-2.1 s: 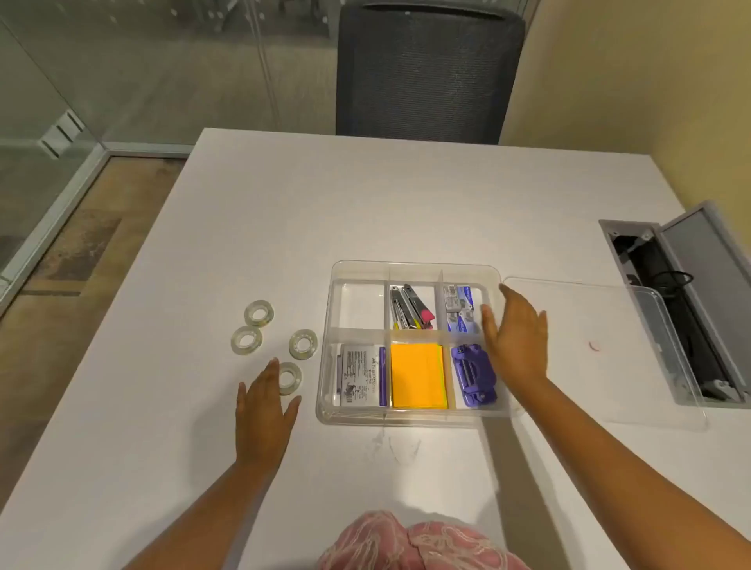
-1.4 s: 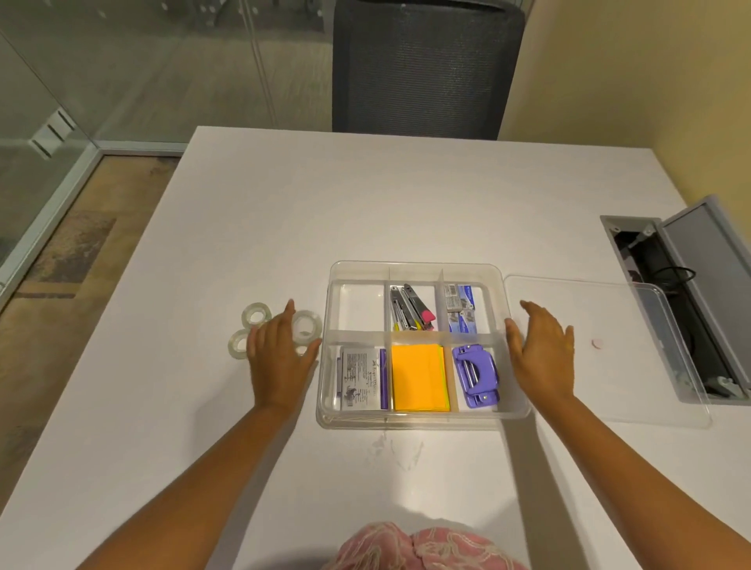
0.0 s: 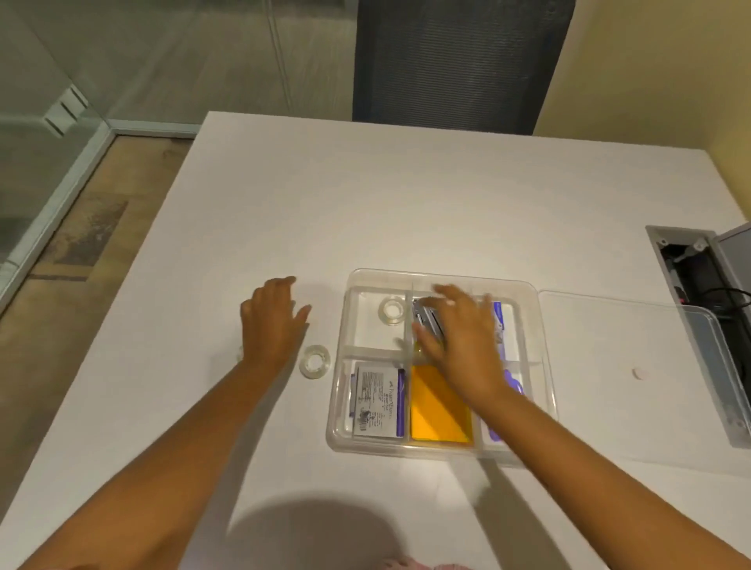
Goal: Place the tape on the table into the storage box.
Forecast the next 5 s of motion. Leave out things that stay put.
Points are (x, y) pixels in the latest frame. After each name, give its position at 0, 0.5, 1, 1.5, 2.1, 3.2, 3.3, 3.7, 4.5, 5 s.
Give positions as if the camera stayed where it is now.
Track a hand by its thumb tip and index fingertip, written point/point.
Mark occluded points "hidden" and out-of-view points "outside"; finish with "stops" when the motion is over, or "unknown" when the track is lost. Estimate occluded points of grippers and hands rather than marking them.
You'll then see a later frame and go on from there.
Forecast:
clear tape roll: (315, 361) (305, 363) (295, 366) (396, 302) stops
clear tape roll: (268, 324) (268, 324) (268, 324) (268, 324) (268, 324) (265, 327) (275, 313) (373, 302) (371, 329) (368, 332)
left hand: (301, 307)/(288, 283) (266, 355)/(226, 326) (263, 348)/(238, 331) (278, 364)/(244, 340) (278, 370)/(245, 343) (274, 367)/(249, 360) (267, 365)/(248, 358) (273, 373)/(243, 354) (274, 379)/(244, 356) (281, 371)/(234, 355)
right hand: (404, 328)/(407, 309) (305, 389)/(292, 352) (304, 365)/(290, 337) (397, 314)/(395, 282) (401, 310)/(394, 296) (275, 329)/(256, 315) (279, 323)/(260, 296) (364, 317)/(369, 287) (360, 319)/(366, 311) (254, 365)/(249, 329)

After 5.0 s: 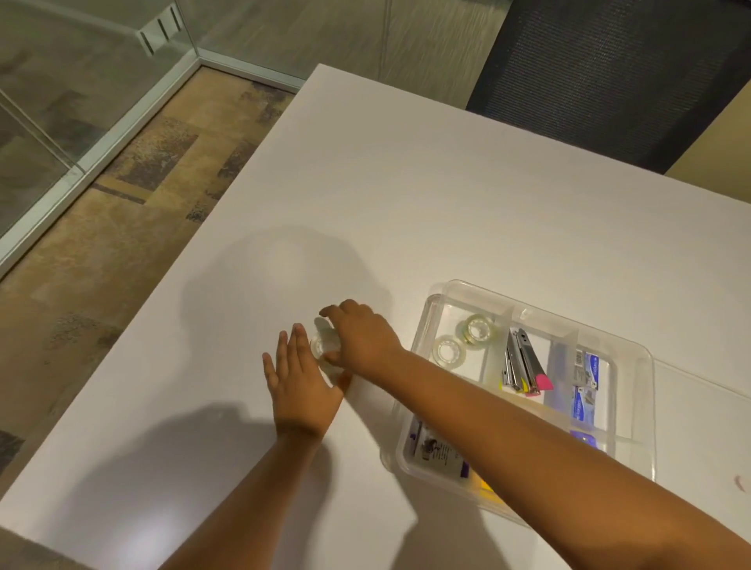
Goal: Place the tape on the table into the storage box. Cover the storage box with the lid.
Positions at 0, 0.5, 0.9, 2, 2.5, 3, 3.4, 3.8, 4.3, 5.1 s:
clear tape roll: (324, 346) (327, 344) (414, 317) (451, 348) stops
clear plastic lid: (713, 458) (713, 458) (713, 458) (713, 458) (713, 458) (713, 458) (713, 458) (715, 478) (729, 487) outside
left hand: (343, 366)/(298, 334) (351, 360)/(301, 335) (357, 364)/(300, 334) (355, 363)/(303, 334) (360, 369)/(305, 331) (340, 381)/(316, 343) (362, 428)/(340, 382) (374, 483)/(346, 409) (377, 457)/(349, 407) outside
right hand: (323, 354)/(323, 313) (337, 367)/(328, 333) (405, 339)/(400, 284) (459, 367)/(449, 335) (593, 367)/(593, 337) (672, 540)/(689, 511) outside/(650, 544) outside outside outside

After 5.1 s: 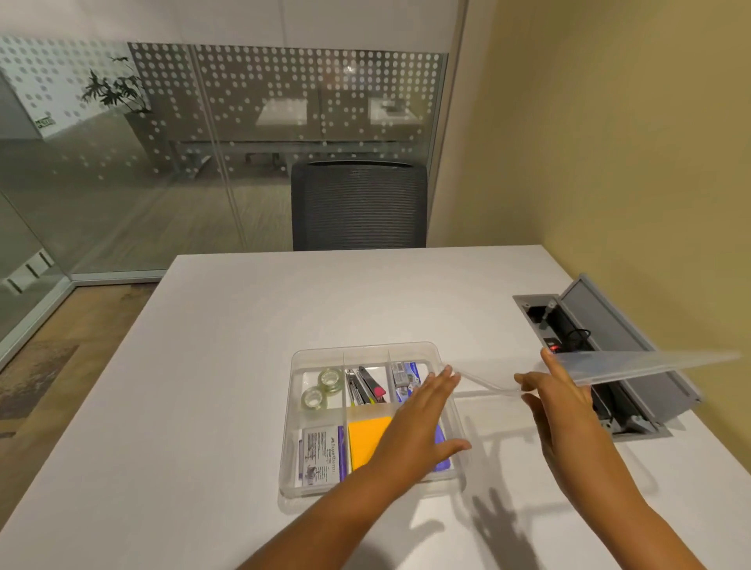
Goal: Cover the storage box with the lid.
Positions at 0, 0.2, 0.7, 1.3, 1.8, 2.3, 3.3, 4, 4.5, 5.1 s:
clear plastic lid: (587, 370) (577, 360) (421, 325) (382, 382) (373, 408) (371, 412) (376, 423) (375, 420) (373, 413) (373, 413)
left hand: (471, 438)/(459, 370) (462, 393)/(459, 370) (323, 329)/(325, 332) (285, 399)/(293, 397) (280, 448)/(287, 447) (284, 447)/(284, 458) (331, 373)/(309, 344) (327, 372)/(309, 346) (336, 441)/(323, 407) (341, 445)/(326, 412)
right hand: (529, 402)/(513, 391) (509, 392)/(496, 379) (502, 331)/(539, 293) (473, 386)/(470, 383) (457, 409)/(460, 402) (458, 423)/(468, 456) (410, 358)/(424, 339) (409, 365)/(425, 340) (405, 442)/(416, 402) (410, 440)/(415, 403)

